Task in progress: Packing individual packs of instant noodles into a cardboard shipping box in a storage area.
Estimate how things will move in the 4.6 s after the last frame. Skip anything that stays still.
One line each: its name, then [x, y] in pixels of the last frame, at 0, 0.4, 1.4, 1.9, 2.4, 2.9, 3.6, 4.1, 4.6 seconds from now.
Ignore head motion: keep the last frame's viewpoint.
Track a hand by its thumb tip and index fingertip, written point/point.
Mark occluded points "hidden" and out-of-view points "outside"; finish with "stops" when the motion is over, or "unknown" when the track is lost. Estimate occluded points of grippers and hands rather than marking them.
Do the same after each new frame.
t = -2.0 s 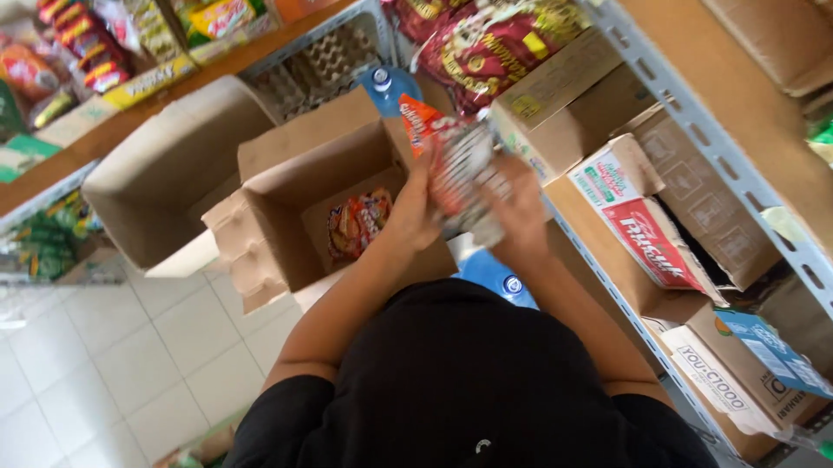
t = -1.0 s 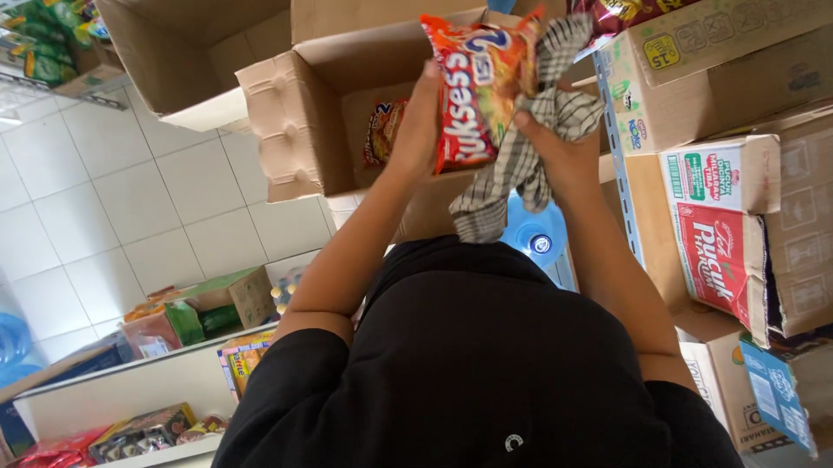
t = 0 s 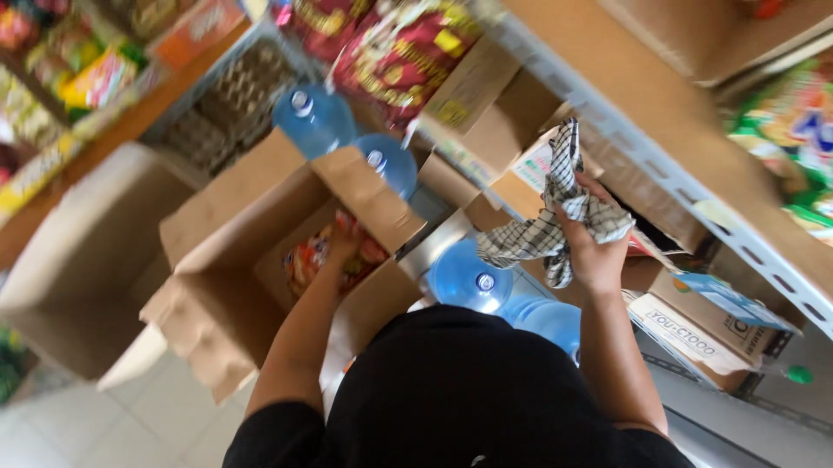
checkered cloth: [562, 214] [667, 96] [654, 98] [560, 217] [502, 219] [396, 160] [395, 244] [312, 267] [405, 215]
orange instant noodle pack: [358, 244] [328, 256] [328, 256] [328, 256] [328, 256] [328, 256] hidden hidden hidden
orange instant noodle pack: hidden hidden hidden [509, 136] [433, 162] [378, 188] [324, 218] [319, 204] [338, 208]
left hand: [365, 226]/[343, 219] [402, 50]/[379, 16] unknown
right hand: [560, 208]/[574, 178] [660, 135]/[698, 83] [660, 113]/[698, 63] [566, 156]/[568, 120] [511, 164]/[516, 144] [391, 179]/[384, 140] [386, 242]/[387, 222] [329, 304]/[303, 261] [373, 204]/[363, 181]

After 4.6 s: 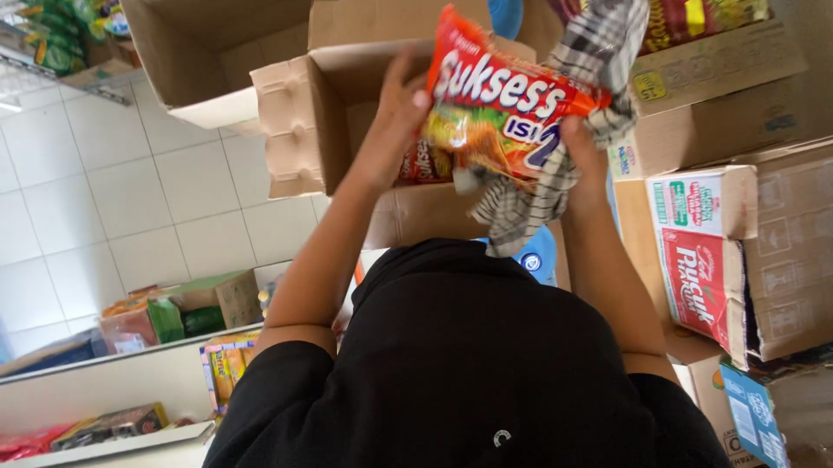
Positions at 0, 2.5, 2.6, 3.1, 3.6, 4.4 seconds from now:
checkered cloth: [560, 162] outside outside outside [670, 253] [613, 71]
orange instant noodle pack: [505, 110] hidden hidden [445, 149] stops
orange instant noodle pack: hidden hidden hidden outside [674, 149] [526, 135]
left hand: [421, 95]/[401, 53] outside outside [725, 93]/[772, 45] [641, 88]/[664, 59] [509, 121]/[538, 127]
right hand: [544, 130]/[540, 102] outside outside [786, 128]/outside [731, 170]/[728, 132] [586, 88]/[602, 51]

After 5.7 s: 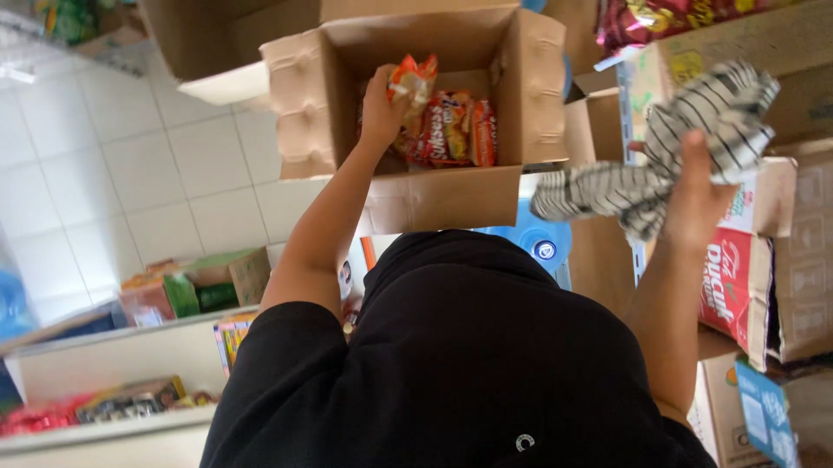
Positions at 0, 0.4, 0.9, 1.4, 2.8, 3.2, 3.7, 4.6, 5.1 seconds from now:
checkered cloth: [677, 149] outside outside outside [581, 220] [664, 99] [581, 32] [488, 36] [450, 140]
orange instant noodle pack: [411, 88] [429, 108] hidden hidden hidden hidden hidden hidden hidden
orange instant noodle pack: hidden hidden hidden outside [570, 143] [502, 111] [489, 119] [459, 120] [384, 67]
left hand: [408, 97]/[396, 70] [442, 131]/[436, 76] outside outside [499, 99]/[523, 109] [449, 93]/[458, 54] [438, 103]/[462, 75] [440, 106]/[454, 92] [374, 57]/[374, 40]
right hand: [697, 140]/[724, 121] outside outside outside [607, 175]/[622, 134] [575, 119]/[587, 99] [565, 52]/[571, 33] [467, 63]/[475, 41] [488, 166]/[483, 135]

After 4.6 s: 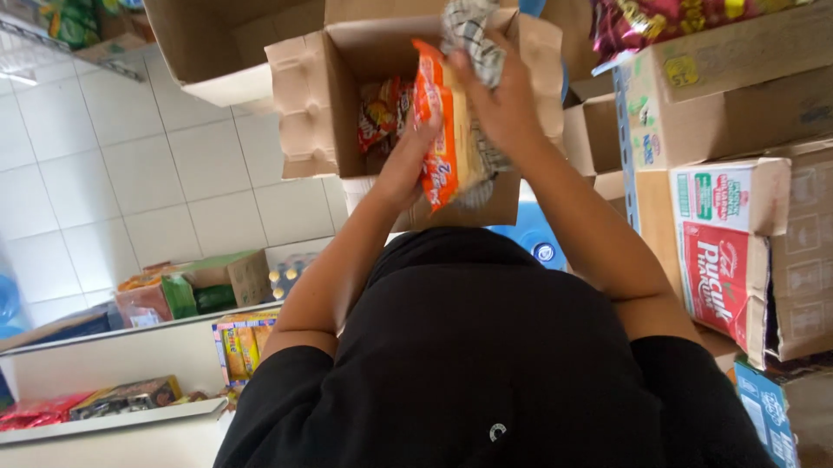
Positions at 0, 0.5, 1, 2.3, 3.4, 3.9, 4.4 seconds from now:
checkered cloth: [474, 45] [440, 148] [701, 208] outside [590, 172] [471, 126] [634, 178]
orange instant noodle pack: [449, 127] [374, 77] [461, 123] hidden hidden hidden hidden
orange instant noodle pack: hidden hidden hidden hidden [566, 96] [443, 84] [444, 121]
left hand: [429, 115]/[444, 101] [363, 68]/[364, 52] [489, 139]/[464, 105] unknown
right hand: [454, 72]/[462, 51] [479, 173]/[472, 143] [727, 231]/[764, 202] outside [557, 169]/[595, 112] [442, 146]/[451, 97] [629, 166]/[644, 147]

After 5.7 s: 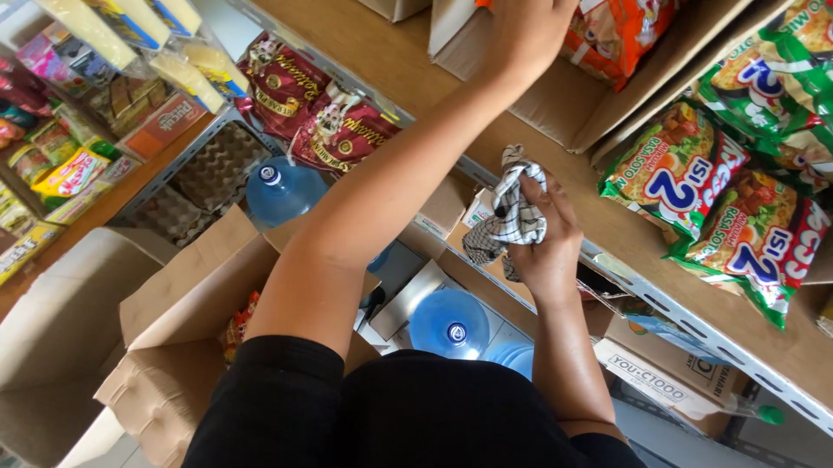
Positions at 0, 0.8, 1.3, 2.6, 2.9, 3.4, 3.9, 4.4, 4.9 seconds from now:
checkered cloth: [513, 212] [390, 188] [327, 245] [440, 260] [520, 202] [511, 170] [552, 183] [427, 172] [303, 328]
orange instant noodle pack: [592, 26] [329, 262] [254, 264] [236, 327] [248, 359] stops
orange instant noodle pack: hidden hidden hidden hidden hidden hidden hidden [354, 226] [253, 287]
left hand: outside/[566, 1] [295, 252]/[295, 244] [194, 311]/[186, 284] [246, 310]/[209, 325] [275, 212]/[244, 189] unknown
right hand: [514, 214]/[525, 178] [365, 205]/[376, 176] [295, 291]/[305, 243] [442, 252]/[441, 237] [520, 207]/[536, 187] [511, 182]/[525, 142] [548, 174]/[560, 155] [415, 179]/[415, 149] [298, 333]/[288, 310]

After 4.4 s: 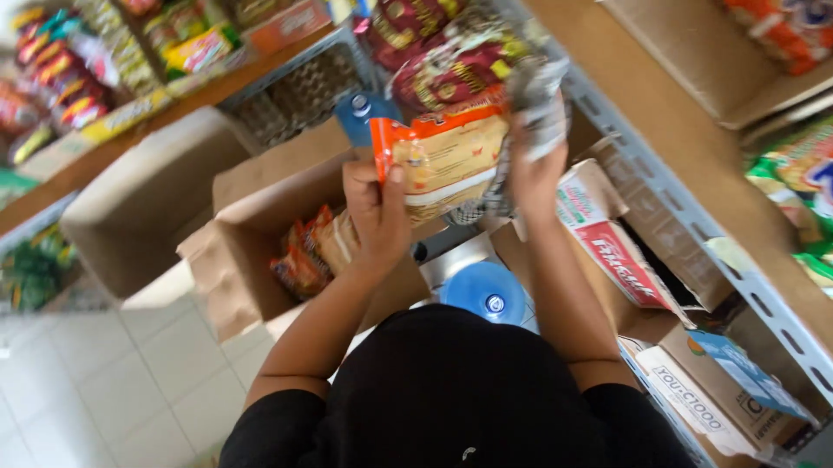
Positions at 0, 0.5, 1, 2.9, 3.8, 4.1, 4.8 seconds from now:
checkered cloth: [534, 117] [370, 240] [282, 247] [600, 240] [479, 230] [445, 237] [409, 116]
orange instant noodle pack: [442, 156] [325, 195] [294, 219] [288, 239] stops
orange instant noodle pack: [787, 26] [787, 26] [787, 26] [787, 26] [461, 170] [424, 176] [345, 195]
left hand: [399, 171]/[394, 172] [304, 198]/[302, 176] [271, 226]/[292, 207] outside [423, 170]/[403, 128] [361, 179]/[372, 162] [306, 210]/[320, 189]
right hand: [522, 120]/[526, 92] [363, 244]/[361, 220] [280, 261]/[267, 223] [596, 242]/[620, 220] [493, 196]/[499, 174] [454, 198]/[460, 176] [385, 144]/[393, 124]

